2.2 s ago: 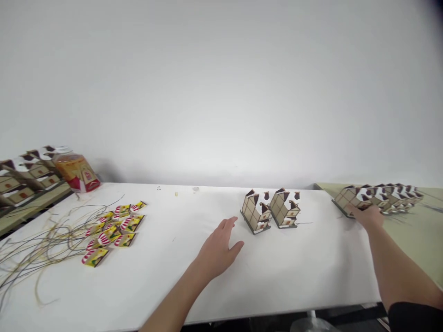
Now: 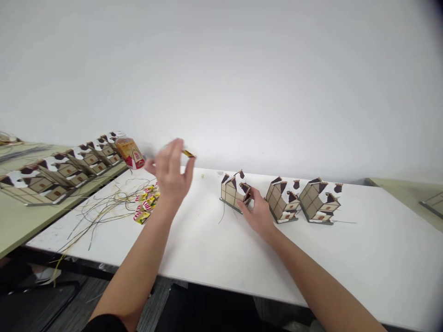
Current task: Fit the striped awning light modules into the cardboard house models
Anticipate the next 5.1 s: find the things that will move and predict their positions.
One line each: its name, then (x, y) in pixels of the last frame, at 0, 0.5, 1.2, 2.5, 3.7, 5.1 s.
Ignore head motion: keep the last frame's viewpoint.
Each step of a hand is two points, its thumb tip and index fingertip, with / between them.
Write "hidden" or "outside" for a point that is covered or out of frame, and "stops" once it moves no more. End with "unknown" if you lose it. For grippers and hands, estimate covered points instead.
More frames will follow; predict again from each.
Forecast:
striped awning light module with wires: (188, 154) (239, 200) (262, 263) (271, 283) (265, 264) (261, 267)
left hand: (192, 160)/(180, 144) (238, 201)/(239, 193) (261, 260)/(266, 257) (267, 304)/(282, 273) (261, 269)/(262, 247) unknown
right hand: (241, 201)/(246, 189) (239, 203)/(253, 181) (233, 221)/(226, 214) (232, 215)/(230, 215) (236, 213)/(230, 214) (244, 198)/(244, 199)

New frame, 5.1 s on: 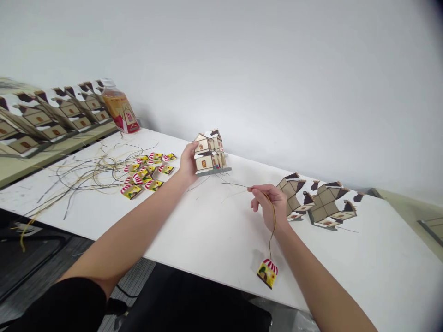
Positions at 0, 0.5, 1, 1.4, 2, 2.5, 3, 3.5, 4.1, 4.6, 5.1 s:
cardboard house model: hidden (216, 167) (226, 179) (230, 189) (228, 182) (228, 183) (226, 179) (234, 189) (236, 189) (235, 193) (238, 199)
striped awning light module with wires: (267, 272) (267, 268) (267, 269) (265, 277) (265, 276) (267, 268) (258, 213) (249, 205) (247, 203) (248, 204) (248, 213)
right hand: (254, 190)/(253, 191) (262, 186)/(263, 185) (244, 195)/(243, 195) (235, 206)/(229, 205) (252, 222)/(259, 220) (276, 278)/(266, 260) (263, 220)/(257, 204) (249, 216)/(252, 196) (244, 215)/(251, 195) (241, 217)/(253, 187) (241, 223)/(242, 189)

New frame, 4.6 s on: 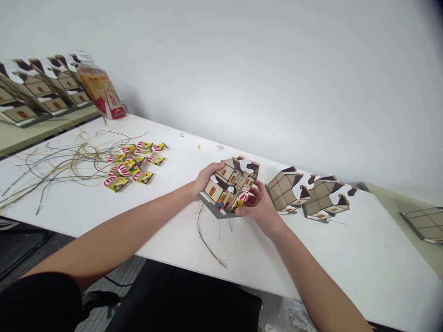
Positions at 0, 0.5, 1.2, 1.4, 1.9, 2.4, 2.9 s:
cardboard house model: (230, 186) (233, 193) (240, 184) stops
striped awning light module with wires: (243, 198) (243, 208) (243, 194) stops
left hand: (227, 163)/(243, 171) (231, 172)/(244, 163) (239, 197)/(239, 168) (240, 196)/(240, 168) (240, 196)/(241, 167) (241, 195)/(240, 168) (239, 201)/(241, 166)
right hand: (235, 212)/(249, 180) (236, 218)/(238, 183) (238, 202)/(249, 178) (239, 201)/(249, 178) (243, 197)/(249, 180) (243, 195)/(247, 180) (243, 199)/(249, 179)

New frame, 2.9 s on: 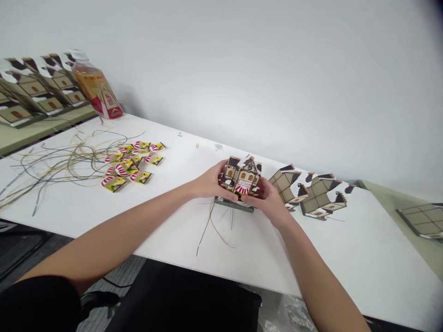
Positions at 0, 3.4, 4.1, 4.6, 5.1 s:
cardboard house model: (239, 183) outside stops
cardboard house model: (323, 196) (323, 196) (326, 197) (343, 190) (406, 161)
right hand: (242, 197)/(247, 177) (355, 179)/(363, 173) (326, 210)/(333, 179) (339, 194)/(351, 184) (388, 186)/(391, 155)

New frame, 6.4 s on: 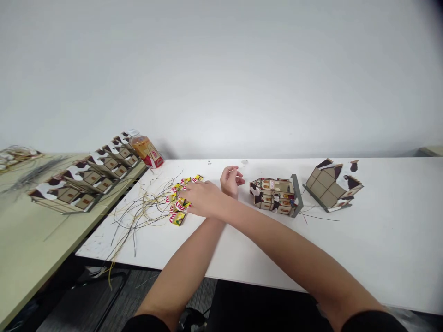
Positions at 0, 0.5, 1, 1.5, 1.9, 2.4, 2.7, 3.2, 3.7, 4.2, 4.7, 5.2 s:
striped awning light module with wires: hidden hidden hidden (235, 149) (371, 94) (387, 87) (405, 81) outside (391, 86) (377, 91) (347, 121) (340, 136)
left hand: (237, 167)/(237, 169) (236, 169)/(235, 168) (234, 169)/(232, 167) (242, 167)/(241, 168) (238, 163)/(234, 163) (268, 158)/(255, 143) (295, 170)/(270, 159) (289, 167)/(275, 177) (280, 160)/(274, 166) (280, 160)/(274, 166) (298, 180)/(292, 185) (291, 180)/(278, 168)
right hand: (188, 206)/(185, 199) (182, 201)/(181, 201) (181, 204)/(179, 200) (234, 158)/(225, 151) (365, 110)/(370, 67) (388, 89)/(380, 68) (403, 89)/(409, 59) outside (391, 90)/(389, 74) (377, 95)/(374, 81) (346, 125)/(343, 122) (336, 141)/(336, 142)

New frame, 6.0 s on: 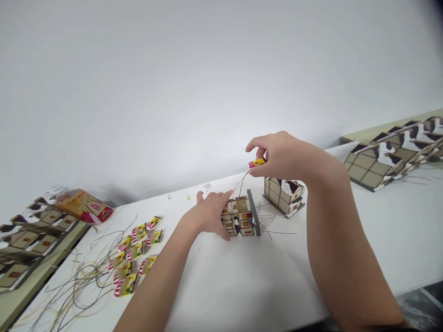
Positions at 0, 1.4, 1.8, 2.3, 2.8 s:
cardboard house model: (239, 216) (166, 197) (158, 195) (159, 196) (173, 207)
striped awning light module with wires: (257, 162) (197, 181) (198, 177) (199, 178) (201, 183)
left hand: (231, 241)/(235, 193) (175, 215)/(177, 187) (172, 210)/(177, 181) (176, 207)/(177, 185) (186, 221)/(180, 188)
right hand: (256, 170)/(249, 156) (196, 187)/(191, 188) (197, 186)/(193, 177) (197, 186)/(196, 178) (211, 187)/(198, 183)

